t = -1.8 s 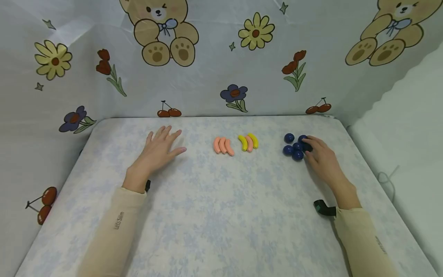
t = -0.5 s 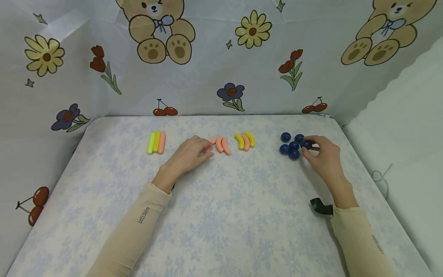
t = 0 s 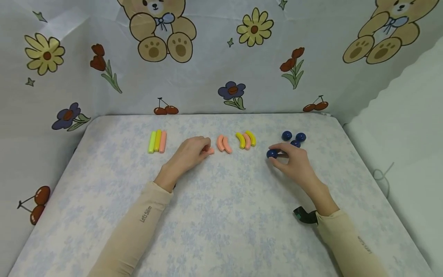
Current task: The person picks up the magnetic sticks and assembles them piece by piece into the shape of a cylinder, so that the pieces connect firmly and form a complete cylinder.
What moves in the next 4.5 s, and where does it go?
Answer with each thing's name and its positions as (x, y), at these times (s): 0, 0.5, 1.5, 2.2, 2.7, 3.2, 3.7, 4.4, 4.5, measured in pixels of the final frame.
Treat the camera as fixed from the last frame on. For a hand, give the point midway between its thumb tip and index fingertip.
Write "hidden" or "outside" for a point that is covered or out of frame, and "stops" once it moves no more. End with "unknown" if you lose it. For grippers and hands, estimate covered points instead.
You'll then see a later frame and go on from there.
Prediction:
dark blue magnetic ball: (272, 154) (234, 162) (220, 158) (210, 156) (205, 154) (202, 149) (210, 152) (212, 153) (214, 155)
dark blue magnetic ball: (287, 135) (287, 135) (287, 135) (282, 137) (265, 145) (239, 165) (222, 172) (221, 176) (219, 179)
pink curved magnetic stick: (210, 151) (213, 157) (211, 159) (198, 161) (195, 167) (199, 165) (212, 168) stops
left hand: (211, 153) (218, 159) (215, 160) (206, 159) (202, 160) (205, 151) (215, 154) (218, 156) (219, 157)
right hand: (274, 155) (235, 163) (267, 135) (284, 136) (267, 145) (241, 165) (224, 173) (251, 145) (252, 146)

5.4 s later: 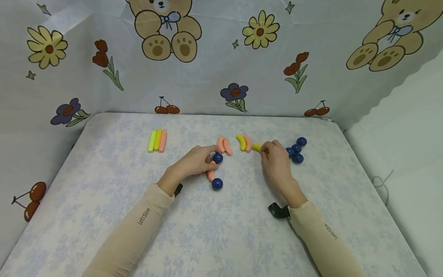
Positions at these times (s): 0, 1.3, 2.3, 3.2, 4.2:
dark blue magnetic ball: (217, 158) (223, 164) hidden (197, 172) (206, 178)
dark blue magnetic ball: (217, 184) (213, 189) (206, 197) (215, 195) (227, 200)
dark blue magnetic ball: (302, 142) (302, 142) hidden (307, 138) (228, 165)
pink curved magnetic stick: (211, 175) (210, 179) (199, 184) (200, 189) (211, 194)
yellow curved magnetic stick: (258, 147) (236, 165) (222, 165) (209, 162) (217, 165)
left hand: (222, 160) (228, 167) (219, 167) (208, 165) (216, 170)
right hand: (266, 152) (239, 166) (285, 136) (308, 135) (229, 166)

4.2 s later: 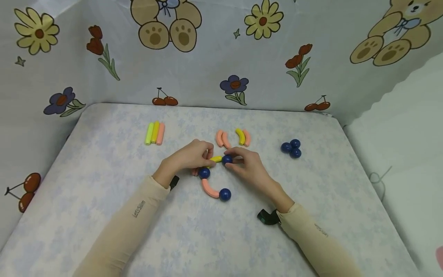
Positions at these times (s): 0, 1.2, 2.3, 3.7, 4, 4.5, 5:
dark blue magnetic ball: (204, 172) (204, 173) (200, 170) (198, 167) (196, 167) (199, 167) (208, 177)
dark blue magnetic ball: (225, 195) (224, 196) (221, 190) (221, 184) (223, 178) (226, 174) (233, 164)
dark blue magnetic ball: (227, 160) (228, 160) (223, 156) (221, 155) (221, 156) (218, 151) (211, 151)
pink curved magnetic stick: (209, 189) (208, 190) (206, 186) (205, 182) (206, 180) (209, 179) (223, 179)
yellow curved magnetic stick: (215, 159) (216, 160) (211, 157) (210, 155) (209, 155) (207, 153) (202, 166)
pink curved magnetic stick: (248, 138) (252, 138) (239, 159) (229, 168) (230, 166) (229, 161) (225, 153)
left hand: (214, 164) (215, 164) (211, 161) (212, 157) (211, 158) (209, 156) (206, 160)
right hand: (228, 160) (250, 148) (240, 161) (221, 170) (223, 167) (224, 165) (229, 160)

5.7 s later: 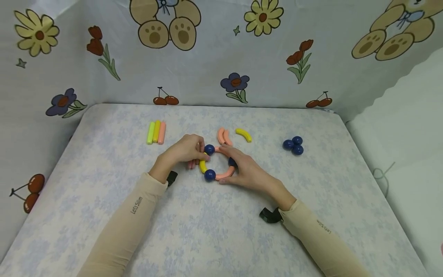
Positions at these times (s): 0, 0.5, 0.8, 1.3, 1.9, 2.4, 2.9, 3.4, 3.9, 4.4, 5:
dark blue magnetic ball: (210, 175) (207, 175) (206, 175) (214, 163) (214, 159) (212, 162) (210, 167) (204, 174) (205, 172) (211, 147) (212, 143)
dark blue magnetic ball: (232, 162) (231, 162) (231, 162) (234, 148) (236, 148) (233, 151) (231, 154) (232, 173) (233, 180) (225, 168) (222, 166)
dark blue magnetic ball: (209, 149) (207, 150) (208, 150) (210, 139) (215, 136) (212, 139) (210, 144) (218, 153) (226, 154) (237, 145) (237, 146)
pink curved magnetic stick: (225, 175) (222, 177) (222, 175) (227, 163) (229, 159) (227, 161) (225, 165) (218, 182) (217, 184) (212, 162) (210, 158)
yellow curved magnetic stick: (203, 165) (200, 165) (200, 165) (206, 154) (208, 147) (205, 151) (202, 156) (204, 161) (211, 158) (224, 143) (226, 141)
pink curved magnetic stick: (222, 150) (216, 150) (219, 150) (224, 139) (226, 137) (223, 139) (220, 143) (227, 157) (236, 168) (236, 162) (234, 162)
pink curved magnetic stick: (221, 136) (232, 132) (240, 129) (252, 125) stops
pink curved magnetic stick: (227, 138) (238, 135) (244, 133) (256, 129) stops
yellow curved magnetic stick: (244, 134) (245, 134) (250, 132) (268, 129) stops
light green straight magnetic stick: (151, 132) (151, 132) (151, 132) (151, 132) (153, 131) (157, 116) (210, 132) (219, 140) (228, 144) (241, 136) (241, 136)
yellow straight magnetic stick: (156, 131) (156, 131) (156, 131) (156, 131) (156, 131) (156, 131) (156, 131) (156, 131) (157, 131) (158, 132) (194, 125)
left hand: (208, 158) (206, 158) (206, 157) (208, 146) (152, 132) (161, 122) (212, 135) (219, 149) (178, 126) (158, 132) (194, 125)
right hand: (221, 165) (214, 145) (226, 141) (234, 140) (226, 152) (225, 154) (220, 157) (225, 151) (226, 155) (238, 147) (238, 146)

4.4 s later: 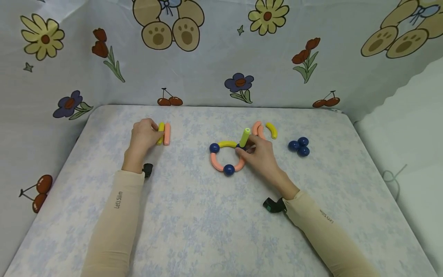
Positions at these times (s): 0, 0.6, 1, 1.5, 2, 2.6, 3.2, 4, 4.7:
dark blue magnetic ball: (215, 148) (216, 144) (216, 144) (215, 145) (220, 149) (229, 156) (232, 152) (240, 146) (238, 146)
dark blue magnetic ball: (229, 169) (226, 167) (224, 167) (209, 169) (205, 172) (209, 173) (210, 166) (215, 151) (213, 146)
dark blue magnetic ball: (241, 146) (241, 147) (241, 148) (235, 160) (234, 171) (237, 181) (237, 178) (235, 169) (226, 168)
pink curved magnetic stick: (215, 163) (214, 159) (213, 158) (205, 157) (206, 158) (214, 159) (218, 154) (227, 143) (225, 142)
yellow curved magnetic stick: (228, 144) (229, 142) (230, 142) (227, 148) (229, 155) (235, 163) (239, 163) (244, 162) (238, 161)
pink curved magnetic stick: (240, 163) (238, 163) (237, 164) (222, 173) (220, 179) (221, 185) (220, 180) (219, 165) (214, 161)
light green straight magnetic stick: (245, 137) (245, 137) (245, 138) (239, 150) (237, 162) (240, 173) (240, 171) (238, 160) (228, 158)
yellow straight magnetic stick: (161, 133) (197, 127) (214, 134) (212, 133) (218, 139) (230, 144) (235, 141) (244, 134) (242, 134)
pink straight magnetic stick: (167, 134) (167, 134) (167, 134) (167, 134) (167, 134) (167, 134) (171, 130) (212, 129) (212, 135)
left hand: (162, 133) (197, 126) (218, 137) (216, 142) (221, 148) (212, 140) (171, 127) (216, 130) (217, 147)
right hand: (242, 148) (242, 147) (239, 147) (232, 157) (237, 155) (230, 156) (234, 152) (242, 146) (241, 146)

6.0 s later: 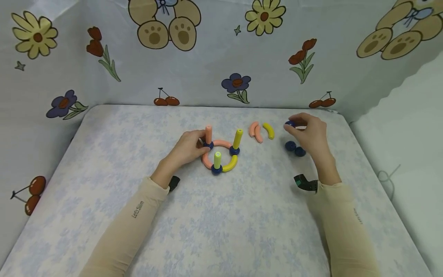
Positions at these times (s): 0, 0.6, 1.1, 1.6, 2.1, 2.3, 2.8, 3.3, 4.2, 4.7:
dark blue magnetic ball: (234, 151) (239, 153) (237, 152) (228, 140) (224, 135) (224, 136) (224, 136) (224, 136) (218, 138) (210, 145)
dark blue magnetic ball: (208, 145) (213, 148) (212, 148) (203, 141) (201, 144) (202, 146) (206, 150) (206, 151) (213, 161) (206, 170)
dark blue magnetic ball: (217, 169) (222, 173) (221, 172) (219, 161) (222, 158) (224, 159) (231, 158) (232, 158) (238, 153) (231, 158)
dark blue magnetic ball: (291, 125) (248, 129) (246, 129) (234, 114) (228, 110) (229, 110) (228, 110) (227, 110) (220, 113) (207, 121)
dark blue magnetic ball: (290, 146) (290, 146) (290, 146) (290, 144) (289, 142) (282, 132) (243, 135) (241, 141) (241, 130) (237, 135)
pink curved magnetic stick: (222, 143) (227, 146) (225, 145) (215, 136) (212, 135) (212, 136) (213, 138) (213, 138) (209, 146) (200, 156)
yellow curved magnetic stick: (231, 165) (237, 167) (236, 166) (230, 153) (231, 147) (231, 147) (232, 142) (231, 142) (230, 141) (221, 146)
pink curved magnetic stick: (206, 161) (211, 165) (210, 164) (205, 156) (208, 157) (210, 159) (217, 162) (219, 162) (227, 164) (222, 171)
light green straight magnetic stick: (217, 160) (223, 163) (223, 163) (220, 151) (225, 148) (226, 148) (235, 149) (235, 151) (240, 143) (234, 148)
yellow straight magnetic stick: (237, 138) (242, 142) (241, 142) (231, 128) (226, 124) (226, 124) (226, 124) (226, 125) (219, 127) (208, 134)
pink straight magnetic stick: (208, 135) (213, 138) (212, 138) (202, 131) (200, 133) (201, 134) (205, 139) (206, 141) (213, 151) (206, 160)
right hand: (290, 122) (249, 128) (251, 125) (281, 127) (289, 141) (281, 131) (244, 136) (242, 141) (240, 153) (233, 156)

